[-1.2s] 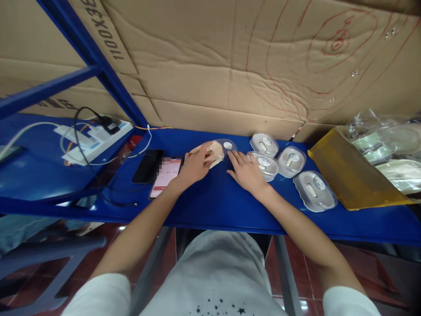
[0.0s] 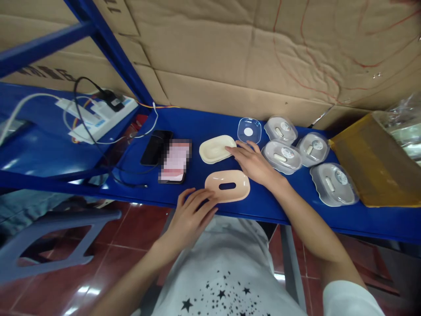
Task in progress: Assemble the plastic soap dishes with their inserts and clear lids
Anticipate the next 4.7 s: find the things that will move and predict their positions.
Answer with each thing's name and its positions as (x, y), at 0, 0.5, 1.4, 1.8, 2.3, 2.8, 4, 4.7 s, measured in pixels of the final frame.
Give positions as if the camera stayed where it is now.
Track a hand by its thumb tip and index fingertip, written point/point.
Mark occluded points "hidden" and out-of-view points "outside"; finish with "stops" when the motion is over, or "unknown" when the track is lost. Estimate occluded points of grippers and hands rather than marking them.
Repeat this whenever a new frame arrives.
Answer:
peach soap dish insert: (228, 185) (215, 186) (243, 181) (242, 185) (238, 181) (238, 179) (240, 179) (236, 169)
clear lid with sticker: (249, 131) (249, 131) (249, 131) (249, 131) (248, 130) (242, 181) (240, 179) (235, 167)
cream soap dish base: (217, 149) (241, 176) hidden hidden hidden hidden hidden hidden
left hand: (214, 206)/(220, 202) (206, 206)/(210, 203) (230, 202)/(238, 200) (228, 202)/(235, 202) (230, 200)/(235, 194) (226, 193)/(233, 187) (233, 200)/(235, 186) (226, 181)/(229, 174)
right hand: (240, 158)/(225, 149) (258, 193)/(248, 187) (262, 199)/(254, 192) (259, 201)/(254, 198) (252, 149)/(247, 143) (274, 195)/(262, 196) (257, 197)/(255, 185) (265, 186)/(264, 167)

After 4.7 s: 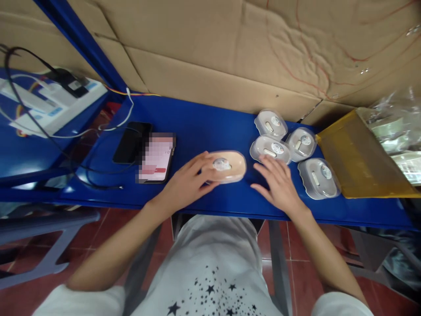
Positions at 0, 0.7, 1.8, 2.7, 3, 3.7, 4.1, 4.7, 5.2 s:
peach soap dish insert: (226, 167) (216, 126) (213, 129) (205, 133) stops
clear lid with sticker: (224, 165) (212, 119) (199, 112) stops
gray soap dish insert: (270, 151) (253, 162) (251, 158) (254, 144) (249, 145) (246, 152) (242, 157) stops
clear lid with sticker: (274, 148) (245, 135) (244, 135) hidden hidden (244, 143) (242, 146) stops
gray soap dish insert: (271, 126) (271, 126) (271, 126) (269, 123) (270, 128) (263, 138) (255, 140) (254, 133) (256, 126)
clear lid with sticker: (274, 122) (274, 122) (274, 122) (271, 119) (273, 124) (266, 133) (259, 130) (277, 129) (277, 129)
left hand: (215, 179)/(218, 172) (215, 135)/(214, 120) (218, 138)/(219, 134) (242, 157)/(245, 153) (246, 175)/(238, 171) (247, 166)/(241, 164) (245, 168)/(257, 150) stops
right hand: (255, 183)/(254, 164) (250, 147)/(248, 138) (244, 168)/(245, 155) (265, 136)/(265, 122) (274, 130)/(274, 124) (261, 140)/(270, 130) (265, 132)/(266, 130) (254, 141)/(255, 138) (268, 131)/(266, 142)

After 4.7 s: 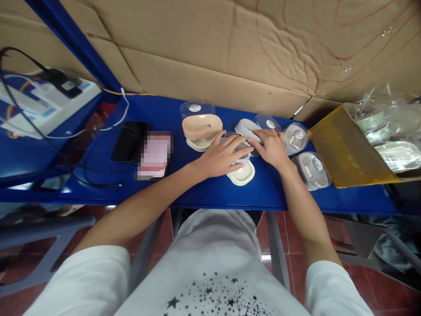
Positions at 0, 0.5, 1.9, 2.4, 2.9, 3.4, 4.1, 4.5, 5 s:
gray soap dish insert: (237, 147) (236, 147) (219, 148) (219, 148) (219, 148) (219, 148) (219, 148) (221, 146) (223, 145)
clear lid with sticker: (237, 143) (235, 142) (233, 139) (229, 138) (229, 138) (231, 137) (235, 142) (229, 137) (228, 138)
gray soap dish insert: (249, 130) (250, 122) (229, 112) stops
cream soap dish base: hidden (250, 135) (241, 125) stops
gray soap dish insert: (295, 138) (295, 138) (268, 132) (257, 139) (267, 125) (274, 119) stops
clear lid with sticker: (298, 135) (298, 135) (274, 124) (267, 123) (297, 126) stops
gray soap dish insert: (313, 170) (313, 170) (313, 170) (313, 170) (313, 170) (303, 167) (280, 166) (278, 164) (295, 144)
clear lid with sticker: (316, 166) (316, 166) (316, 166) (316, 166) (316, 166) (305, 163) (294, 148) (315, 164) (315, 164)
left hand: (241, 163)/(251, 150) (240, 162)/(252, 148) (241, 158)/(251, 143) (239, 159)/(249, 148) (238, 158)/(248, 149) (239, 157)/(249, 147) (246, 165)/(259, 157) (241, 154)/(248, 147) (240, 153)/(245, 149)
right hand: (249, 137)/(250, 135) (260, 126)/(260, 138) (277, 127)/(280, 121) (267, 131)/(265, 130) (263, 136)/(263, 128) (293, 167)/(307, 154) (293, 149)/(297, 144) (275, 172)/(280, 163) (288, 155)/(289, 148)

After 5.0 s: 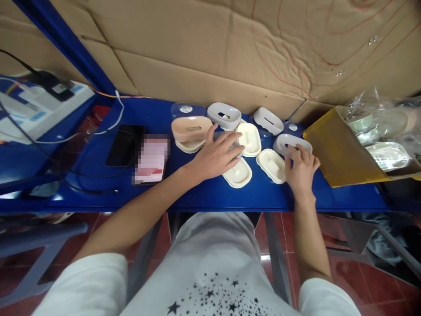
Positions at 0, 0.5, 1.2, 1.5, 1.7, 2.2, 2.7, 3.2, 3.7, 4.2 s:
peach soap dish insert: (191, 129) (191, 129) (191, 129) (191, 129) (191, 129) (205, 126) (218, 130) (217, 130) (218, 131) (225, 158)
gray soap dish insert: (224, 148) (226, 147) (237, 154) (237, 138) (245, 134) (262, 127) (270, 131) (265, 132) stops
clear lid with sticker: (227, 140) (230, 142) (268, 120) (278, 126) hidden hidden hidden (268, 154) stops
cream soap dish base: (237, 173) (237, 173) (237, 173) (237, 173) (237, 173) (237, 173) (237, 173) (230, 175) (228, 182) (228, 182)
gray soap dish insert: (292, 146) (303, 146) stops
cream soap dish base: (272, 166) (272, 156) (284, 165) stops
left hand: (239, 155)/(244, 151) (237, 154)/(237, 143) (225, 169)/(225, 163) (221, 151)/(219, 148) (230, 147)/(229, 143) (202, 129)/(201, 128) (215, 138)/(219, 133) (214, 189)/(215, 184) (210, 150)/(217, 121) (217, 172)/(215, 160)
right hand: (285, 157)/(286, 149) (270, 166)/(265, 156) (276, 129)/(277, 122) (259, 136)/(266, 116) (244, 147)/(237, 137) (256, 139)/(252, 125) (252, 148)/(240, 141) (229, 179)/(221, 175) (236, 158)/(227, 146) (239, 175)/(231, 163)

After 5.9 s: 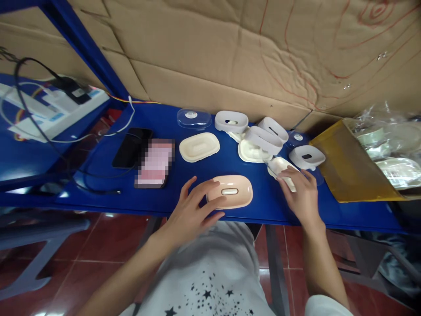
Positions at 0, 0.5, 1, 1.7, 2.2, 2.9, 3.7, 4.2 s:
peach soap dish insert: (230, 191) (231, 191) (228, 191) (229, 185) (221, 168) (217, 151) stops
gray soap dish insert: (263, 140) (263, 140) (263, 140) (263, 140) (271, 156) (233, 200) (253, 188) (240, 191)
clear lid with sticker: (282, 169) (251, 195) (230, 189) (231, 183) (222, 166) (218, 147) stops
left hand: (220, 207)/(225, 199) (232, 212)/(241, 200) (218, 208)/(218, 195) (218, 200)/(216, 187) (216, 179)/(219, 172) (218, 215)/(221, 209) (234, 189)/(239, 190) (225, 201)/(228, 199)
right hand: (281, 179)/(281, 176) (276, 193)/(276, 174) (243, 208)/(239, 197) (244, 203)/(237, 193) (273, 170)/(271, 164) (259, 175)/(251, 166) (257, 212)/(253, 203) (256, 212)/(251, 197)

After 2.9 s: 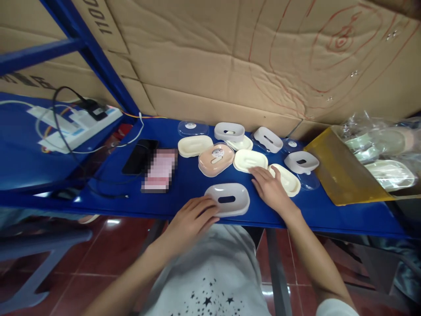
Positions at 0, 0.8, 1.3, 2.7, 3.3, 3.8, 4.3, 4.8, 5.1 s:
gray soap dish insert: (227, 199) (246, 191) (235, 194) (217, 187) (220, 187) (227, 188) (224, 187) (235, 184) (269, 170)
clear lid with sticker: (309, 181) (309, 181) (309, 181) (306, 191) (275, 180) (229, 184) (223, 183) (234, 182) (270, 167)
cream soap dish base: (287, 180) (287, 180) (287, 180) (270, 188) (256, 205) (256, 205) (256, 205) (258, 210) (261, 213)
left hand: (216, 217)/(219, 211) (231, 193)/(236, 194) (222, 205)/(226, 202) (258, 209)/(265, 200) (218, 204)/(220, 195) (215, 201)/(219, 187) (214, 201)/(216, 188) (228, 198)/(228, 187) (259, 186)/(267, 171)
right hand: (255, 180)/(248, 171) (253, 215)/(249, 206) (252, 215)/(247, 201) (314, 201)/(315, 197) (278, 195)/(283, 183) (247, 203)/(246, 186) (237, 204)/(234, 188) (254, 220)/(255, 199) (258, 226)/(259, 207)

